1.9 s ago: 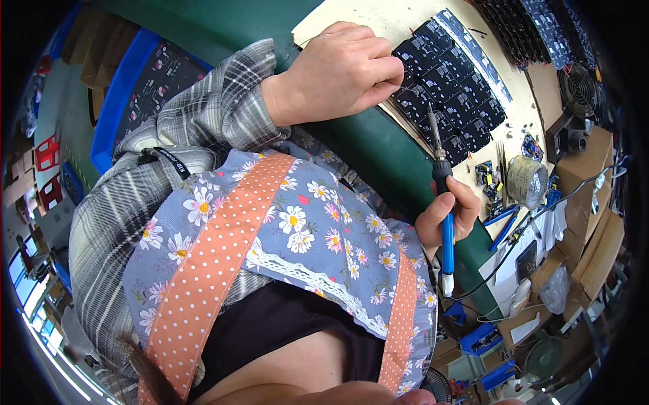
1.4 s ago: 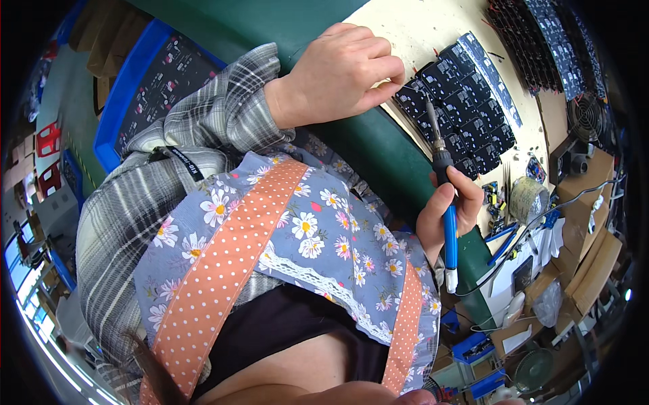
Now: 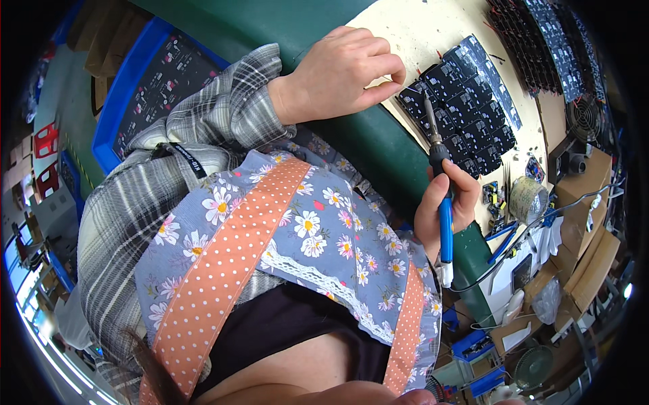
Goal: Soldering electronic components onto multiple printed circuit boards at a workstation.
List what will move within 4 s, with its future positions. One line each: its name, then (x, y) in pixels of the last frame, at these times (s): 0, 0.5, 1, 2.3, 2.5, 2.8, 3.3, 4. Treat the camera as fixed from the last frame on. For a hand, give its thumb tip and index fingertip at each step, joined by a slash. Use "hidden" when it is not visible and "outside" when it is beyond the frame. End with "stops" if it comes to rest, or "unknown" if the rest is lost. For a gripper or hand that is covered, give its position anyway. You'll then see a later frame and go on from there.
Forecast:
blue-handled soldering iron: (441, 170) (474, 212) (486, 269) (494, 232) (492, 231) (492, 229) (509, 200) (499, 209)
thin solder wire: (396, 83) (390, 75) (393, 96) hidden hidden hidden hidden (432, 59)
black circuit board panel: (454, 113) (454, 113) (454, 113) outside outside hidden hidden hidden
short stack of black circuit board panels: hidden hidden hidden (469, 104) (469, 104) (469, 104) (466, 102) (450, 119)
left hand: (397, 85)/(391, 80) (393, 77)/(390, 68) (386, 94)/(387, 89) outside unknown
right hand: (438, 174)/(449, 165) (478, 218)/(484, 206) (498, 265)/(499, 256) (502, 220)/(499, 212) (499, 220)/(496, 212) (500, 218)/(499, 211) (512, 201)/(512, 191) (498, 224)/(503, 207)

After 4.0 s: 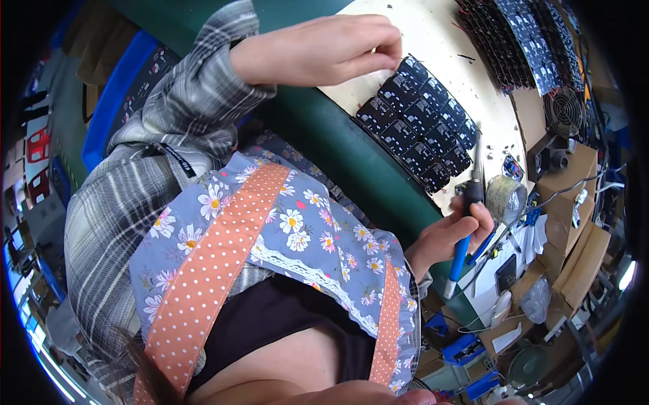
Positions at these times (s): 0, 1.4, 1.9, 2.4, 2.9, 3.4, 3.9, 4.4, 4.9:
blue-handled soldering iron: (471, 208) (429, 165) (470, 207) (474, 226) (445, 188) stops
thin solder wire: (393, 63) (396, 82) (371, 66) (381, 76) (396, 84) (410, 99) (413, 101) stops
left hand: (391, 68)/(391, 59) (388, 82)/(388, 76) (374, 74)/(370, 62) (381, 81)/(378, 75) (391, 87)/(388, 79) (405, 101)/(403, 95) (408, 101)/(406, 95) stops
right hand: (470, 222)/(476, 206) (425, 166)/(438, 162) (476, 209)/(478, 206) (479, 230)/(481, 226) (448, 190)/(457, 189) (443, 188)/(452, 187) stops

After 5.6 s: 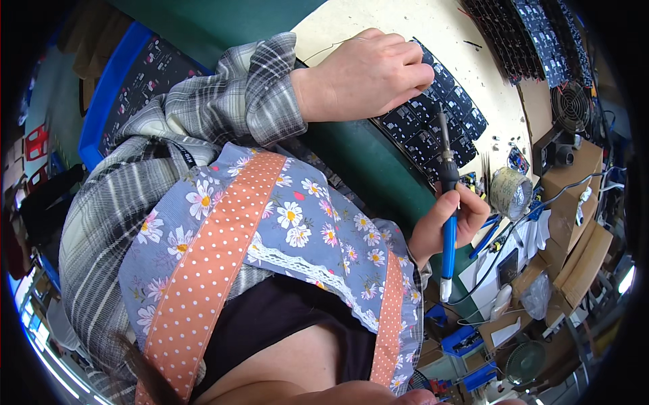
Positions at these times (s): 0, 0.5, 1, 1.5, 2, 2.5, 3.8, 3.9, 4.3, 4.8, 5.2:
blue-handled soldering iron: (449, 188) (487, 252) (451, 197) (451, 201) (492, 256) (464, 220) (461, 215) (461, 214) (457, 218) (486, 250) (454, 242)
thin solder wire: (419, 91) (422, 91) (436, 107) (429, 104) (432, 98) (455, 128) (463, 133) (463, 133) (454, 129) (427, 105) (414, 116)
left hand: (413, 89)/(414, 83) (416, 88)/(413, 79) (430, 107)/(431, 99) (426, 106)/(423, 98) (427, 95)/(424, 86) (450, 127)/(452, 120) (454, 131)/(459, 125) (454, 131)/(459, 125) (451, 129)/(449, 121) (422, 104)/(419, 95) (423, 137)/(423, 135)
right hand: (447, 191)/(460, 189) (493, 255)/(492, 252) (450, 198)/(459, 197) (457, 203)/(461, 199) (498, 266)/(497, 259) (470, 225)/(473, 222) (464, 218)/(469, 215) (464, 217)/(469, 215) (459, 219)/(465, 219) (490, 256)/(492, 255) (462, 249)/(464, 241)

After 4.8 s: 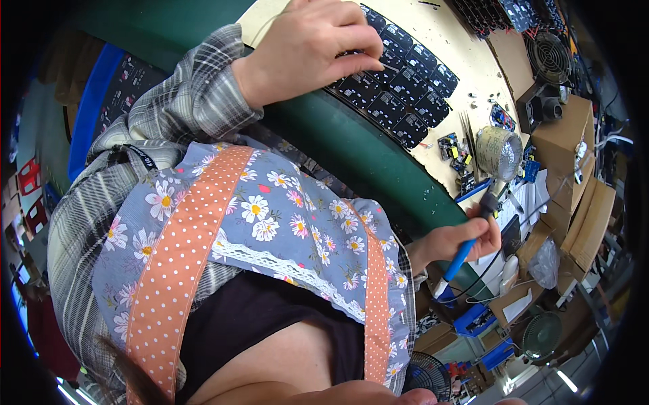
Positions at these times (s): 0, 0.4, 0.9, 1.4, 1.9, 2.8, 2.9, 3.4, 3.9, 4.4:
blue-handled soldering iron: (482, 217) (445, 212) (423, 196) (424, 197) (424, 197) (476, 212) (445, 204) (408, 179) (405, 180) (437, 197)
thin solder wire: (379, 64) (372, 81) (402, 112) (395, 113) (382, 103) (359, 88) (364, 93) (372, 96) (377, 97) (357, 80)
left hand: (374, 64)/(367, 55) (386, 101)/(385, 98) (397, 112)/(393, 108) (386, 110)/(387, 107) (373, 99)/(374, 94) (350, 85)/(352, 80) (356, 90)/(356, 86) (366, 95)/(364, 89) (371, 96)/(367, 91) (349, 85)/(348, 75)
right hand: (487, 222)/(489, 221) (455, 219)/(457, 211) (428, 203)/(433, 196) (428, 204)/(434, 200) (429, 204)/(434, 199) (477, 218)/(480, 212) (454, 213)/(458, 205) (409, 187)/(419, 180) (406, 187)/(414, 181) (435, 207)/(446, 199)

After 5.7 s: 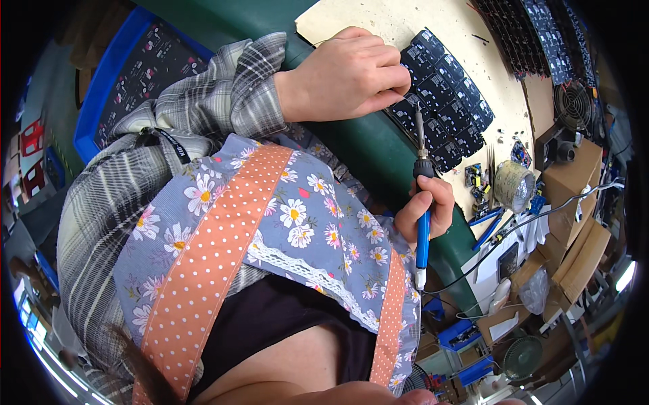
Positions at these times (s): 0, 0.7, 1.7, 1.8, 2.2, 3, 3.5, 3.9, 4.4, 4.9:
blue-handled soldering iron: (424, 182) (486, 245) (412, 161) (412, 161) (407, 163) (408, 161) (411, 164) (410, 166) (409, 168) (413, 164)
thin solder wire: (400, 94) (365, 57) (373, 74) (374, 74) (382, 77) (382, 77) (376, 70) (378, 74) (376, 74) (381, 77)
left hand: (393, 94)/(393, 88) (366, 54)/(361, 48) (367, 73)/(365, 66) (368, 74)/(367, 68) (377, 78)/(376, 70) (376, 79)/(375, 71) (372, 74)/(371, 65) (373, 75)/(374, 68) (371, 74)/(365, 66) (375, 79)/(374, 71)
right hand: (420, 187)/(421, 179) (495, 244)/(497, 235) (406, 169)/(408, 160) stops

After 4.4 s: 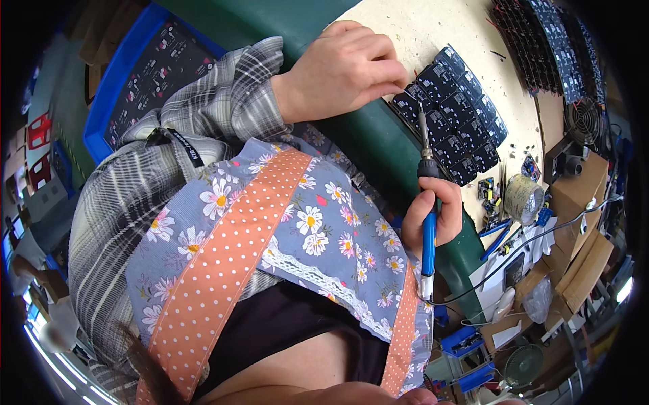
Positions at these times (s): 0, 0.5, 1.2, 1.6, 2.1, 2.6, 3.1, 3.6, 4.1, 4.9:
blue-handled soldering iron: (428, 182) (432, 178) (482, 252) (492, 242) (455, 181) (451, 170) (458, 169) (458, 173) (498, 261) (453, 179)
thin solder wire: (402, 89) (405, 92) (394, 68) (429, 56) (438, 57) (445, 57) (450, 64) (453, 51) (421, 68) (413, 79)
left hand: (397, 89)/(392, 80) (399, 93)/(399, 85) (391, 66)/(385, 61) (423, 57)/(417, 47) (453, 6)/outside (437, 65)/(436, 60) (443, 66)/(435, 61) (447, 59)/(445, 52) (418, 73)/(412, 63) (405, 79)/(400, 72)
right hand: (420, 187)/(424, 181) (422, 184)/(425, 177) (490, 251)/(489, 241) (496, 247)/(496, 237) (441, 183)/(462, 177) (438, 176)/(458, 170) (444, 179)/(463, 170) (444, 184)/(464, 174) (505, 262)/(506, 258) (445, 182)/(459, 178)

